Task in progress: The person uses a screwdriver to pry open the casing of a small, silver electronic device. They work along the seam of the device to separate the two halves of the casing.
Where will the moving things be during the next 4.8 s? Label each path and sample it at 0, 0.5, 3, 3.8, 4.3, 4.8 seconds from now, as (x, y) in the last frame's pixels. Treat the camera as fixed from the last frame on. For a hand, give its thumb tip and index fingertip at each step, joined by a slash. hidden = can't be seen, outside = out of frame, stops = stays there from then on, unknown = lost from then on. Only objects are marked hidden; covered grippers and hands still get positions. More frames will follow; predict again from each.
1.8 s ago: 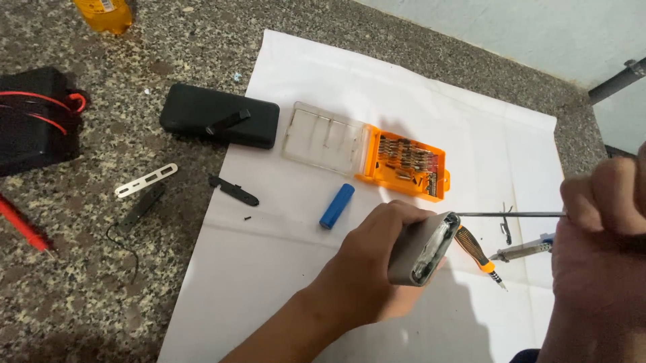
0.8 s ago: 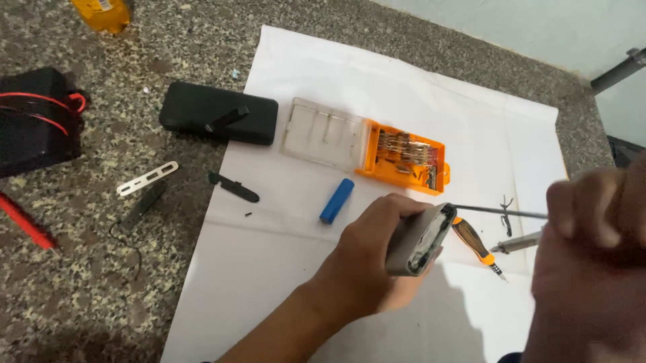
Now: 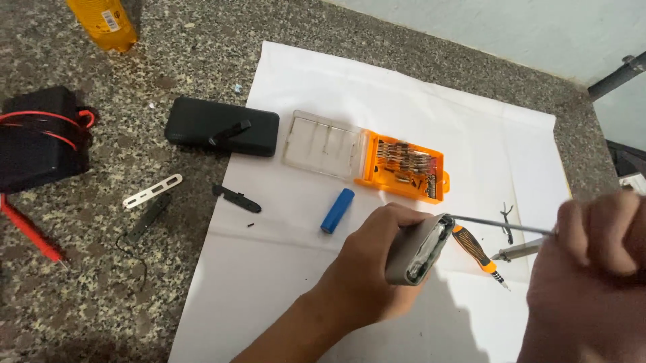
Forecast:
silver power bank casing: (419, 250) (418, 249) (432, 263) (428, 253) stops
long screwdriver with blue handle: (537, 231) (484, 253) (493, 259) (486, 256) (506, 242) (520, 235)
left hand: (419, 264)/(426, 225) (419, 272)/(422, 221) (428, 281)/(433, 227) (425, 271)/(430, 221) (422, 269)/(427, 223) (420, 267)/(426, 225)
right hand: outside (568, 274)/(608, 312) outside (535, 333)/(567, 360) (600, 265)/(643, 314) (596, 277)/outside

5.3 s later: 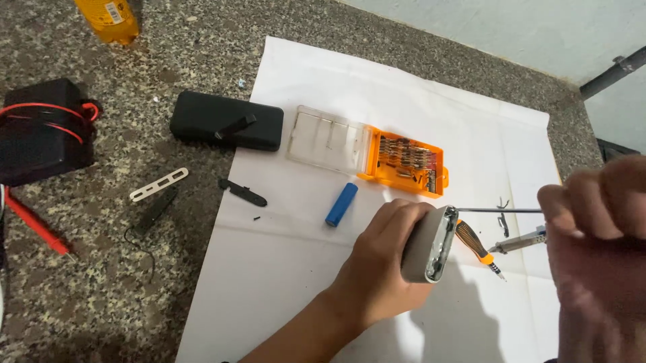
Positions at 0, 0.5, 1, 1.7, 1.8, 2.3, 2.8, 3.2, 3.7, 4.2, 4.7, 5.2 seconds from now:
silver power bank casing: (429, 245) (430, 245) (429, 245) (430, 246) (430, 246) (427, 247) (428, 242) (424, 233) (427, 246) (430, 247) (428, 243) (426, 240)
long screwdriver with blue handle: (528, 211) (531, 205) (528, 197) (528, 186) (529, 186) (532, 198) (487, 244) (484, 218) (524, 209) (541, 228) (516, 303) (504, 216)
left hand: (425, 258)/(432, 216) (425, 259)/(434, 217) (427, 259)/(435, 217) (423, 262)/(434, 219) (423, 261)/(434, 219) (417, 264)/(436, 219) (424, 258)/(433, 213) (425, 251)/(426, 209) (421, 260)/(433, 221) (427, 265)/(435, 219) (440, 265)/(443, 233) (418, 256)/(427, 217)
right hand: outside outside outside (615, 94)/outside (613, 91)/outside outside (500, 324)/(559, 348) (538, 254)/(570, 294) (633, 201)/outside outside (473, 249)/(476, 271) (559, 207)/(613, 217)

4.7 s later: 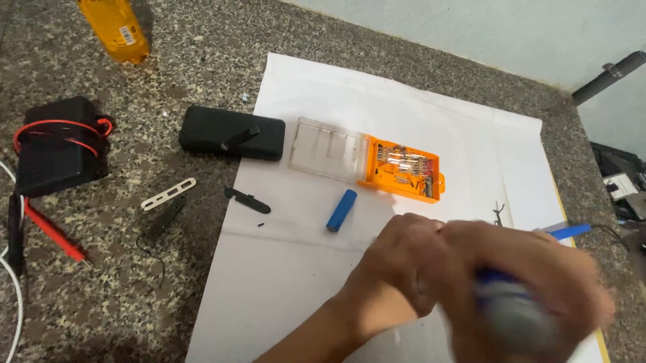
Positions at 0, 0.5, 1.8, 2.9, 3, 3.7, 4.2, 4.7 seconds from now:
long screwdriver with blue handle: (505, 297) (491, 216) (491, 199) (493, 189) (492, 188) (491, 182) (485, 192) (486, 196)
left hand: (436, 266)/(438, 235) (416, 258)/(423, 220) (419, 259)/(428, 219) (415, 254)/(430, 218) (416, 251)/(430, 219) (421, 252)/(428, 217) (422, 254)/(430, 218) (419, 250)/(428, 220)
right hand: (464, 248)/(468, 268) (540, 207)/(585, 215) (551, 115)/(597, 163) (544, 107)/(591, 138) (541, 106)/(592, 136) (536, 104)/(595, 123) (534, 124)/(590, 132) (558, 148)/(605, 150)

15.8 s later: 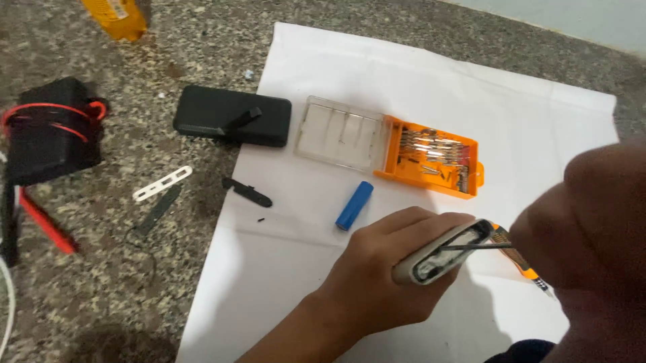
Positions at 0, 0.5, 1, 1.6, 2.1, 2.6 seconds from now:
silver power bank casing: (442, 253) (440, 252) (446, 257) (449, 266) stops
long screwdriver with blue handle: hidden hidden (495, 244) (507, 252) (511, 253) (521, 253)
left hand: (452, 253)/(469, 220) (452, 250)/(468, 219) (454, 259)/(470, 223) (443, 260)/(475, 228) stops

